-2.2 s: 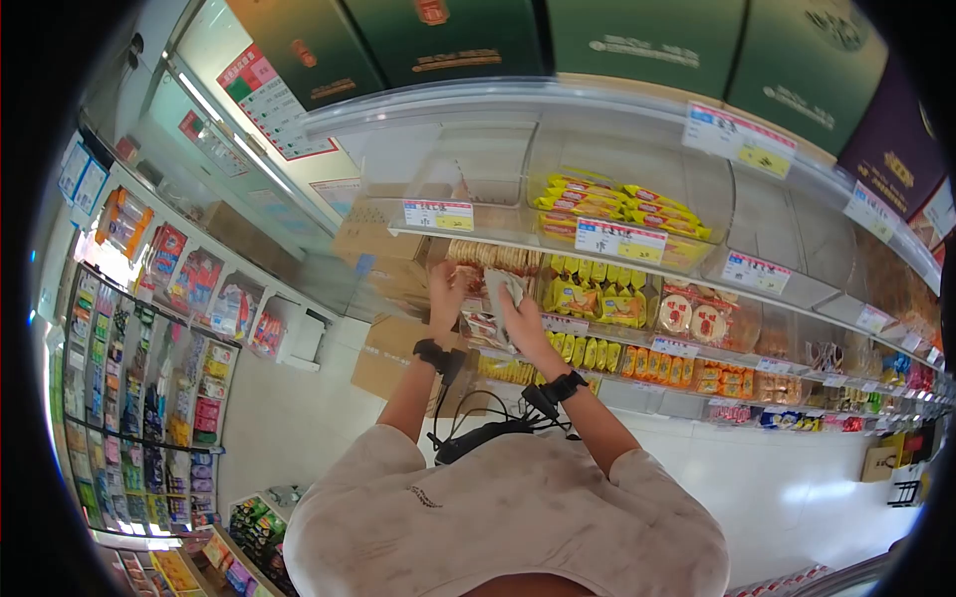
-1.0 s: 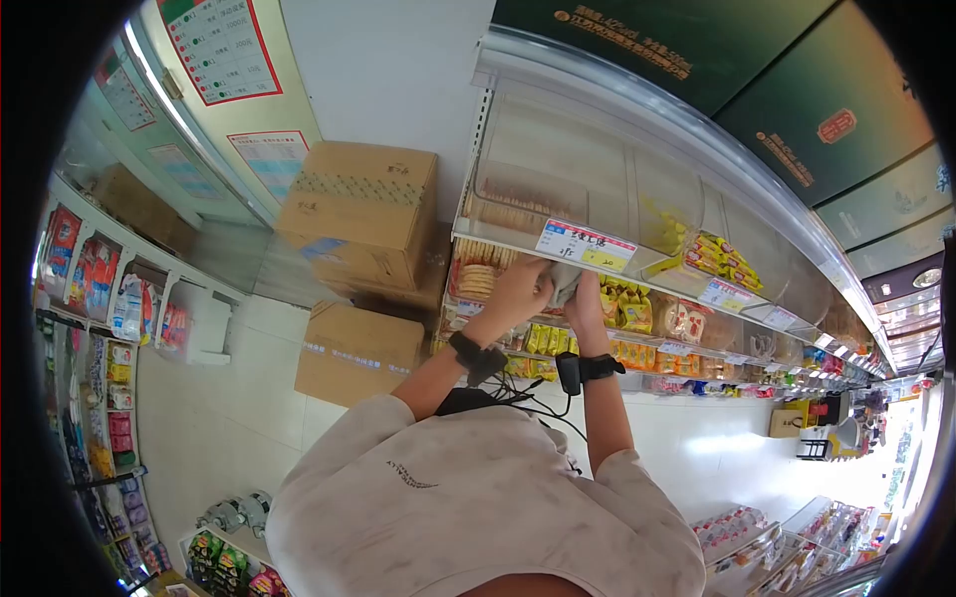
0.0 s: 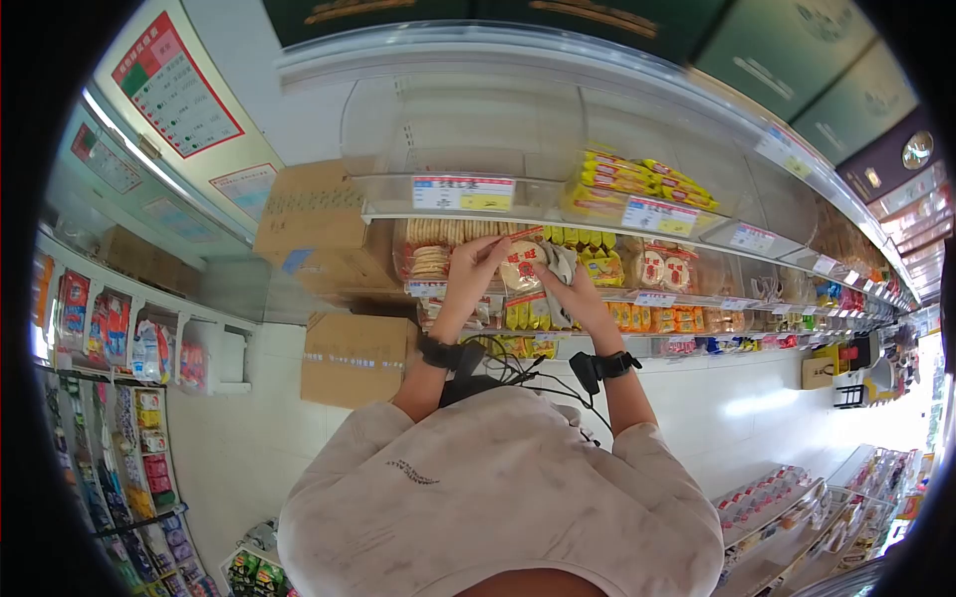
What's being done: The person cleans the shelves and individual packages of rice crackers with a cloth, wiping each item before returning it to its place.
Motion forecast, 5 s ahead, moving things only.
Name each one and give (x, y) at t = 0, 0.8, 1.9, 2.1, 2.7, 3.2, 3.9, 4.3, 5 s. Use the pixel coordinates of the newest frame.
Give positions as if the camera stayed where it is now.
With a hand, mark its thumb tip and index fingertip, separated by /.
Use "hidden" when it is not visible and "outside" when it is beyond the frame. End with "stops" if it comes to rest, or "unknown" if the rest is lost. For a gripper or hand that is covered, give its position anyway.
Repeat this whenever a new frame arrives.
gray cleaning cloth: (560, 273) (633, 329) (591, 348) (580, 334) (620, 315) (682, 317) (740, 295) (719, 304) (719, 292)
red-and-clear rice cracker packet: (521, 264) (564, 269) (536, 290) (542, 292) (564, 297) (627, 295) (687, 288) (679, 279) (659, 274)
left hand: (507, 245)/(509, 238) (590, 274)/(600, 264) (562, 275)/(588, 279) (557, 284)/(574, 280) (577, 316)/(577, 306) (654, 314)/(641, 298) (726, 311)/(715, 288) (728, 282)/(717, 278) (701, 261)/(697, 262)
right hand: (539, 269)/(540, 259) (622, 338)/(631, 293) (587, 344)/(591, 308) (573, 325)/(580, 286) (613, 305)/(606, 307) (679, 314)/(664, 311) (732, 305)/(727, 294) (729, 287)/(717, 279) (718, 295)/(717, 286)

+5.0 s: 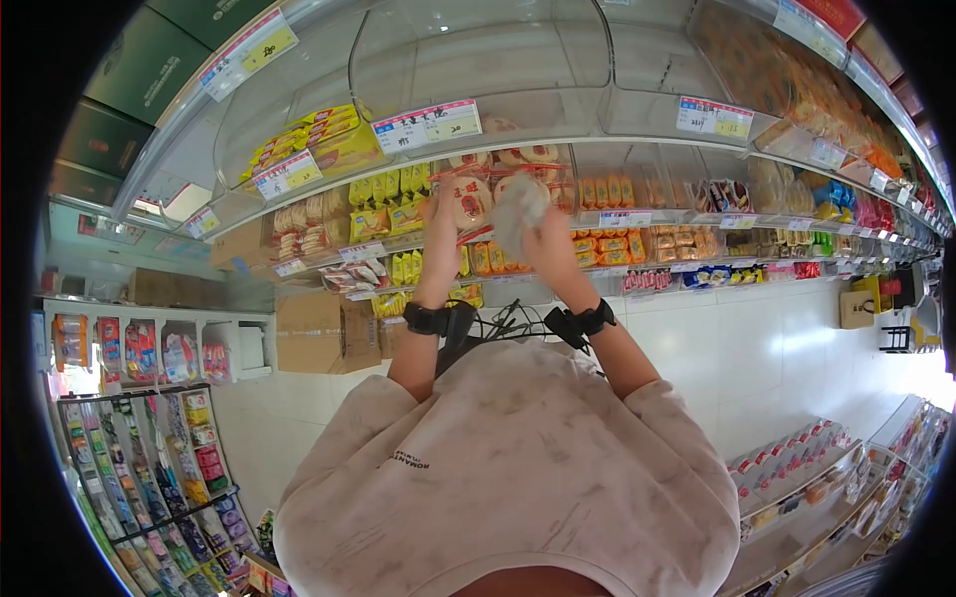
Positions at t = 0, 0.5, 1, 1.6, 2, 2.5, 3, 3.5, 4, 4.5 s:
gray cleaning cloth: (517, 209) (519, 185) (496, 175) (342, 236) (278, 224) (308, 203) (313, 198) (316, 191) (307, 200) (294, 226)
red-and-clear rice cracker packet: (468, 203) (483, 177) (460, 191) (460, 199) stops
left hand: (444, 178)/(470, 178) (484, 179)/(471, 156) (470, 203)/(474, 195) (277, 235)/(284, 229) (286, 223)/(290, 212) (297, 216)/(299, 196) (302, 221)/(304, 198) (309, 218)/(305, 200) (296, 222)/(294, 208) (264, 228)/(271, 218)
right hand: (508, 214)/(518, 201) (506, 181)/(512, 173) (488, 190)/(493, 163) (335, 236)/(346, 229) (267, 220)/(282, 211) (303, 212)/(314, 196) (306, 206)/(317, 194) (314, 200)/(319, 184) (308, 206)/(309, 192) (281, 208)/(288, 198)

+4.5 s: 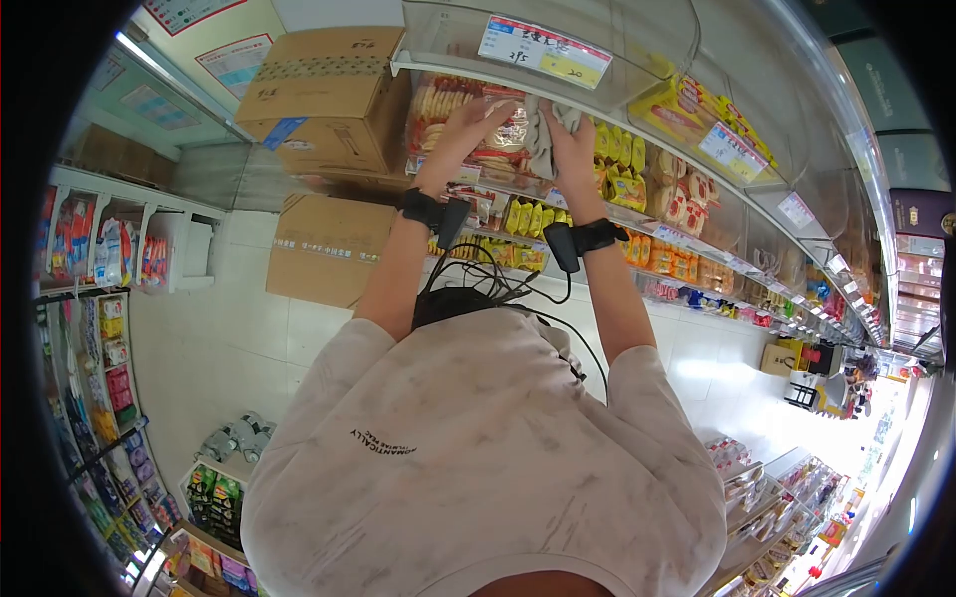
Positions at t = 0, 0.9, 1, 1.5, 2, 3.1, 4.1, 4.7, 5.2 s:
gray cleaning cloth: (547, 137) (534, 129) (549, 124) (562, 158) (613, 194) (747, 249) (740, 232) (720, 238) (707, 202)
red-and-clear rice cracker packet: (506, 125) (503, 125) (497, 140) (520, 153) (607, 188) (703, 226) (692, 198) (697, 216) (677, 205)
left hand: (505, 112)/(497, 101) (522, 122)/(531, 140) (523, 131)/(528, 133) (488, 122)/(511, 130) (630, 164)/(627, 144) (731, 236)/(720, 221) (717, 222)/(714, 209) (719, 218)/(719, 202) (619, 144)/(621, 138)
right hand: (550, 107)/(551, 99) (520, 125)/(519, 107) (535, 120)/(531, 119) (531, 167)/(544, 126) (628, 153)/(597, 154) (748, 234)/(742, 232) (735, 238)/(749, 222) (712, 245)/(730, 227) (698, 200)/(705, 189)

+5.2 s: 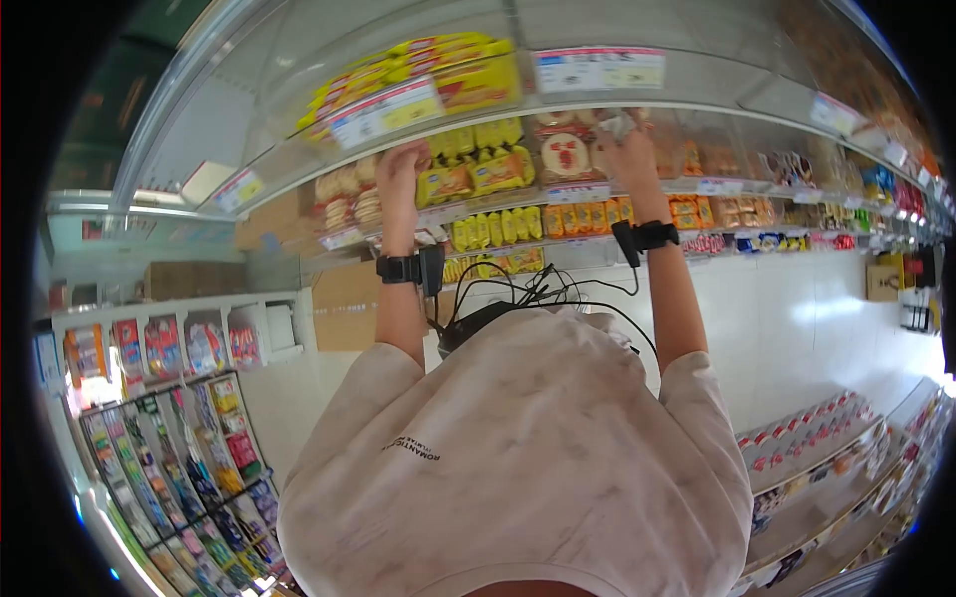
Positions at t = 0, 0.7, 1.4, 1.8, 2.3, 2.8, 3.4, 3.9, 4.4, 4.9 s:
gray cleaning cloth: (617, 128) (432, 170) (438, 169) (410, 191) (432, 191) (442, 193) (463, 181) (484, 181) (416, 217) (482, 189)
red-and-clear rice cracker packet: hidden hidden (362, 179) (360, 182) (386, 184) (425, 181) (436, 188) (444, 194) (407, 197) (446, 183)
left hand: (413, 150)/(421, 140) (385, 154)/(376, 150) (360, 174)/(351, 162) (349, 196)/(343, 177) (376, 192)/(364, 171) (402, 166)/(444, 173) (423, 163)/(461, 177) (404, 163)/(436, 161) (379, 166)/(432, 158) (410, 167)/(446, 170)
right hand: (599, 132)/(607, 114) (415, 166)/(423, 160) (427, 152)/(434, 169) (402, 174)/(408, 180) (407, 211)/(416, 192) (422, 195)/(435, 155) (455, 170)/(460, 154) (460, 161)/(452, 163) (405, 226)/(400, 187) (473, 141)/(458, 160)

